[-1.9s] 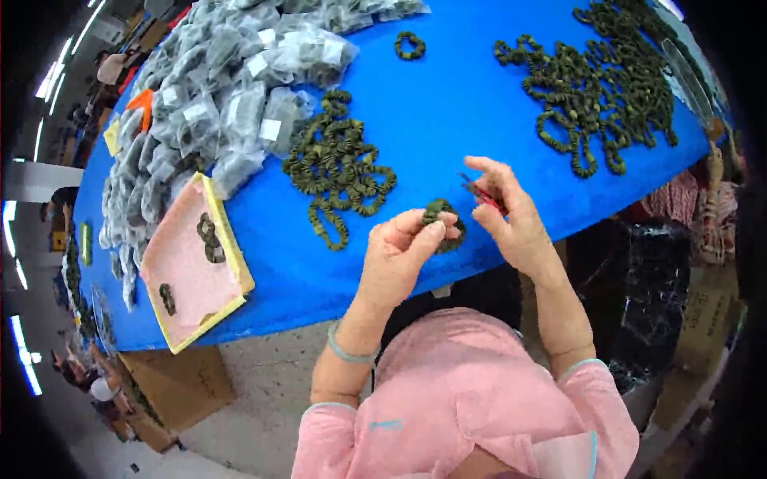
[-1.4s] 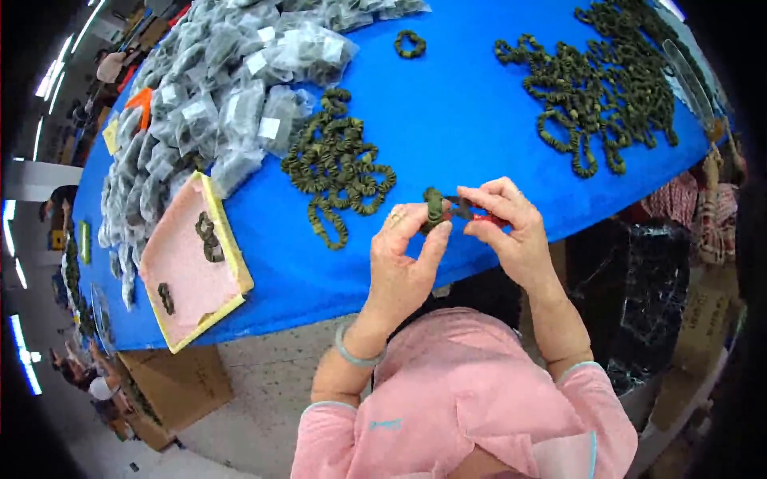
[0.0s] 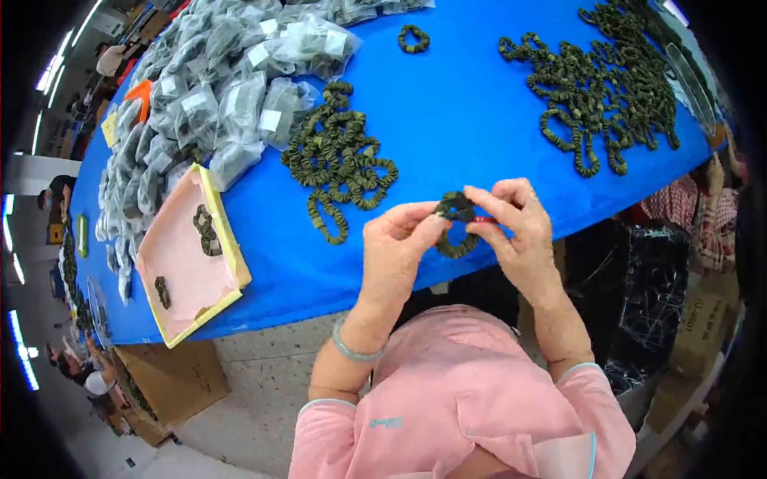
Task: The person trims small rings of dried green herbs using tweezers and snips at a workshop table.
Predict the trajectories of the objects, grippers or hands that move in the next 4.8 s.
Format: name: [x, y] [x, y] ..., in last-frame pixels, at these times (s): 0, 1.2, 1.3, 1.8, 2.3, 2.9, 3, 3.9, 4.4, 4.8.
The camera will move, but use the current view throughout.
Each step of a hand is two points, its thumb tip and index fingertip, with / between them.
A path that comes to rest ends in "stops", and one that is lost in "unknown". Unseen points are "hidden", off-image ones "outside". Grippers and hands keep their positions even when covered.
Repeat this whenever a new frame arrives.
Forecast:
red-handled thread snips: [475, 216] [534, 111] [541, 111] [514, 159] [498, 183] [480, 207] [486, 204] [486, 209] [498, 203] [529, 162]
dark green ruffled ring: [413, 40] [440, 34] [471, 36] [481, 184] [453, 211] [441, 207] [440, 209] [452, 209] [472, 218] [511, 129]
left hand: [440, 223]/[438, 205] [439, 51]/[427, 49] [463, 59]/[463, 63] [440, 198]/[450, 179] [464, 223]/[464, 223] [454, 223]/[448, 213] [454, 226]/[446, 208] [445, 226]/[448, 207] [464, 221]/[463, 200] [366, 202]/[366, 192]
right hand: [469, 227]/[468, 194] [517, 107]/[518, 91] [517, 108]/[517, 95] [486, 169]/[487, 176] [477, 202]/[475, 193] [490, 211]/[488, 194] [490, 213]/[492, 191] [483, 225]/[485, 197] [475, 213]/[472, 195] [510, 167]/[516, 138]

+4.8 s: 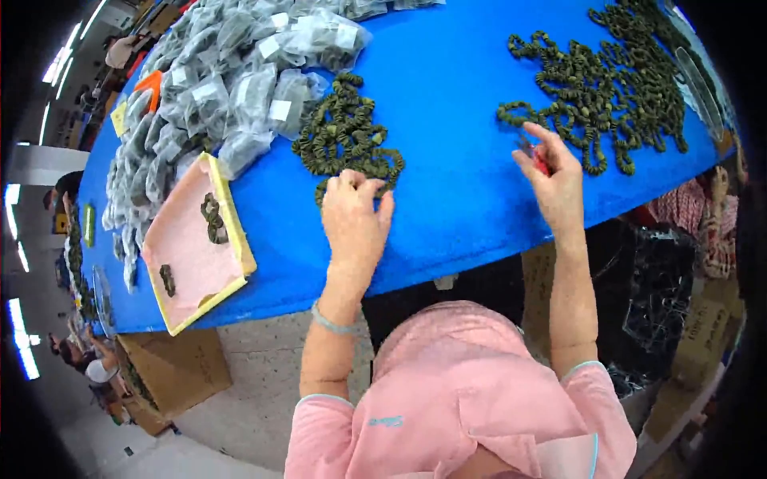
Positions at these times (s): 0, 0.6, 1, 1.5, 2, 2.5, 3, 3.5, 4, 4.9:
red-handled thread snips: [536, 157] [498, 173] [493, 183] [477, 210] [476, 211] [475, 212] [510, 203] [579, 154] [514, 181] [475, 204]
dark green ruffled ring: [360, 180] [455, 196] [472, 217] [461, 200] [462, 203] [468, 213] [443, 189] [541, 95] hidden hidden
dark green ruffled ring: hidden [386, 170] [386, 170] [386, 170] [386, 170] [386, 170] [386, 170] [387, 166] [414, 168] [454, 218]
left hand: [373, 192]/[373, 182] [432, 206]/[443, 189] [446, 224]/[451, 207] [435, 221]/[433, 199] [440, 223]/[437, 202] [437, 212]/[449, 198] [458, 228]/[460, 215] [400, 191]/[400, 176] [406, 175]/[398, 162] [429, 212]/[438, 201]
right hand: [517, 161]/[523, 132] [477, 195]/[472, 188] [477, 197]/[476, 191] [477, 226]/[476, 192] unknown

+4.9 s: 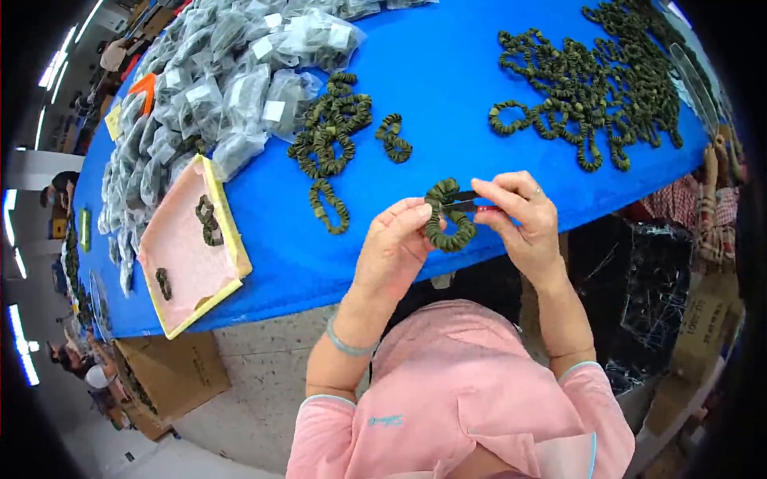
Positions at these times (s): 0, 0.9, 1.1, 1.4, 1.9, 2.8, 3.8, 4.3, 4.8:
red-handled thread snips: [470, 201] [466, 202] [467, 203] [483, 187] [493, 171] [513, 150] [472, 190] [465, 192] [468, 197]
dark green ruffled ring: [449, 216] [458, 216] [460, 217] [443, 201] [455, 193] [487, 156] [506, 77] stops
dark green ruffled ring: [393, 138] [393, 138] [393, 138] [393, 138] [393, 138] [393, 138] [450, 183] [449, 189] [427, 186]
left hand: [424, 210]/[433, 199] [432, 220]/[432, 201] [438, 219]/[437, 202] [440, 219]/[437, 203] [457, 228]/[454, 217] [441, 184]/[447, 171] [442, 205]/[438, 196] [448, 206]/[443, 199] [438, 209]/[430, 203]
right hand: [473, 216]/[473, 188] [477, 214]/[475, 190] [476, 215]/[474, 190] [481, 199]/[480, 182] [466, 200]/[457, 191] [491, 150]/[484, 148] [477, 204]/[472, 175] [474, 204]/[469, 178] [476, 209]/[473, 183]

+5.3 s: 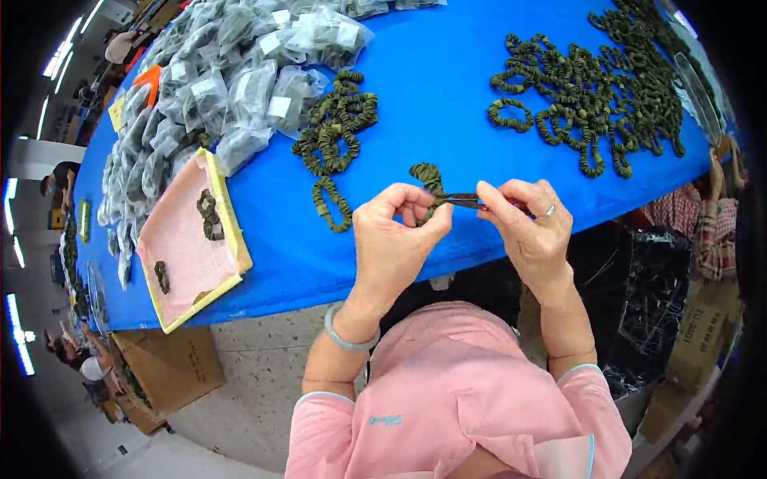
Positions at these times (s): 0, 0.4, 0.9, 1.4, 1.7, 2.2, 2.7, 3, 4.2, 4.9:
red-handled thread snips: [470, 201] [479, 195] [545, 138] [461, 226] [496, 197] [471, 197] [465, 200] [484, 193] [473, 197] [487, 208]
dark green ruffled ring: [428, 192] [431, 193] [525, 110] hidden hidden hidden hidden hidden hidden hidden
dark green ruffled ring: [332, 205] [332, 205] [329, 204] [421, 189] [449, 220] [430, 198] [426, 206] [427, 195] [426, 198] [440, 197]
left hand: [443, 211]/[432, 212] [445, 215]/[435, 211] [346, 213]/[332, 209] [408, 209]/[417, 204] [429, 207]/[432, 194] [430, 213]/[424, 201] [436, 218]/[432, 202] [441, 211]/[443, 199] [431, 212]/[427, 201] [445, 220]/[436, 215]
right hand: [487, 206]/[480, 190] [486, 204]/[488, 179] [523, 143]/[536, 115] [458, 214]/[445, 195] [462, 218]/[458, 201] [468, 211]/[466, 181] [471, 214]/[469, 185] [467, 194]/[468, 181] [470, 213]/[474, 181] [464, 217]/[461, 195]

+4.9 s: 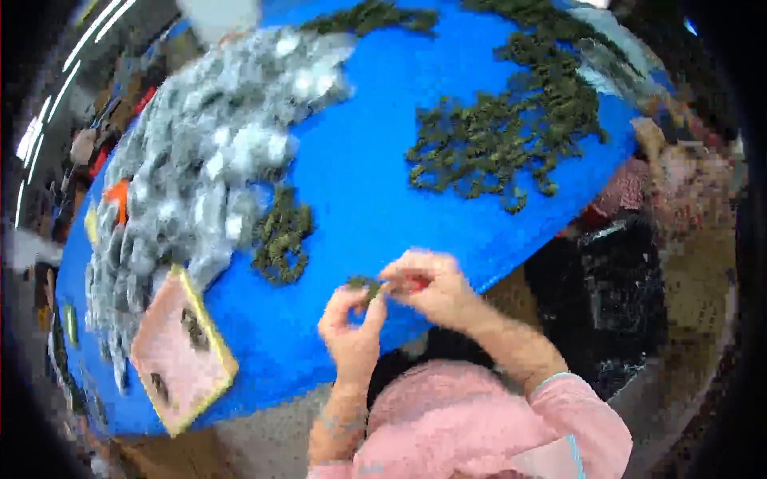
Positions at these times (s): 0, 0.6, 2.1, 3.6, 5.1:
red-handled thread snips: [409, 284] [407, 298] [424, 240] [416, 253] [400, 278]
dark green ruffled ring: hidden hidden [356, 255] [353, 273] [378, 292]
left hand: [378, 302]/[370, 300] [372, 294]/[365, 295] [337, 274]/[343, 261] [363, 292]/[354, 273] [367, 301]/[366, 283]
right hand: [393, 296]/[383, 280] [395, 307]/[396, 302] [399, 253]/[390, 245] [401, 276]/[397, 260] [399, 293]/[391, 268]

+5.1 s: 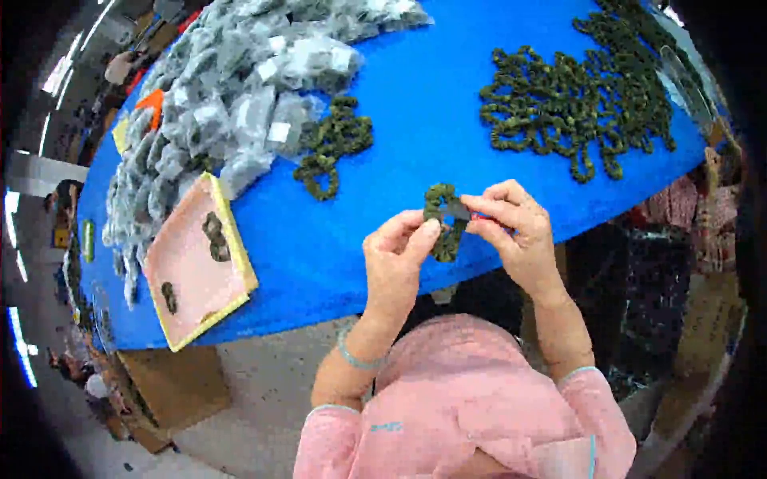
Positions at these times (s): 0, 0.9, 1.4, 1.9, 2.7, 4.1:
red-handled thread snips: [471, 212] [480, 188] [485, 187] [473, 208] [496, 189] [495, 198]
dark green ruffled ring: [318, 178] [452, 198] [454, 213] [447, 206] [453, 211] [440, 194]
left hand: [430, 229]/[432, 209] [423, 211]/[426, 200] [433, 227]/[438, 204] [434, 229]/[436, 202] [462, 244]/[460, 222] [445, 222]/[447, 209]
right hand: [465, 229]/[464, 198] [460, 197]/[456, 174] [468, 199]/[464, 174] [471, 223]/[467, 194] [468, 206]/[464, 197] [465, 210]/[464, 200]

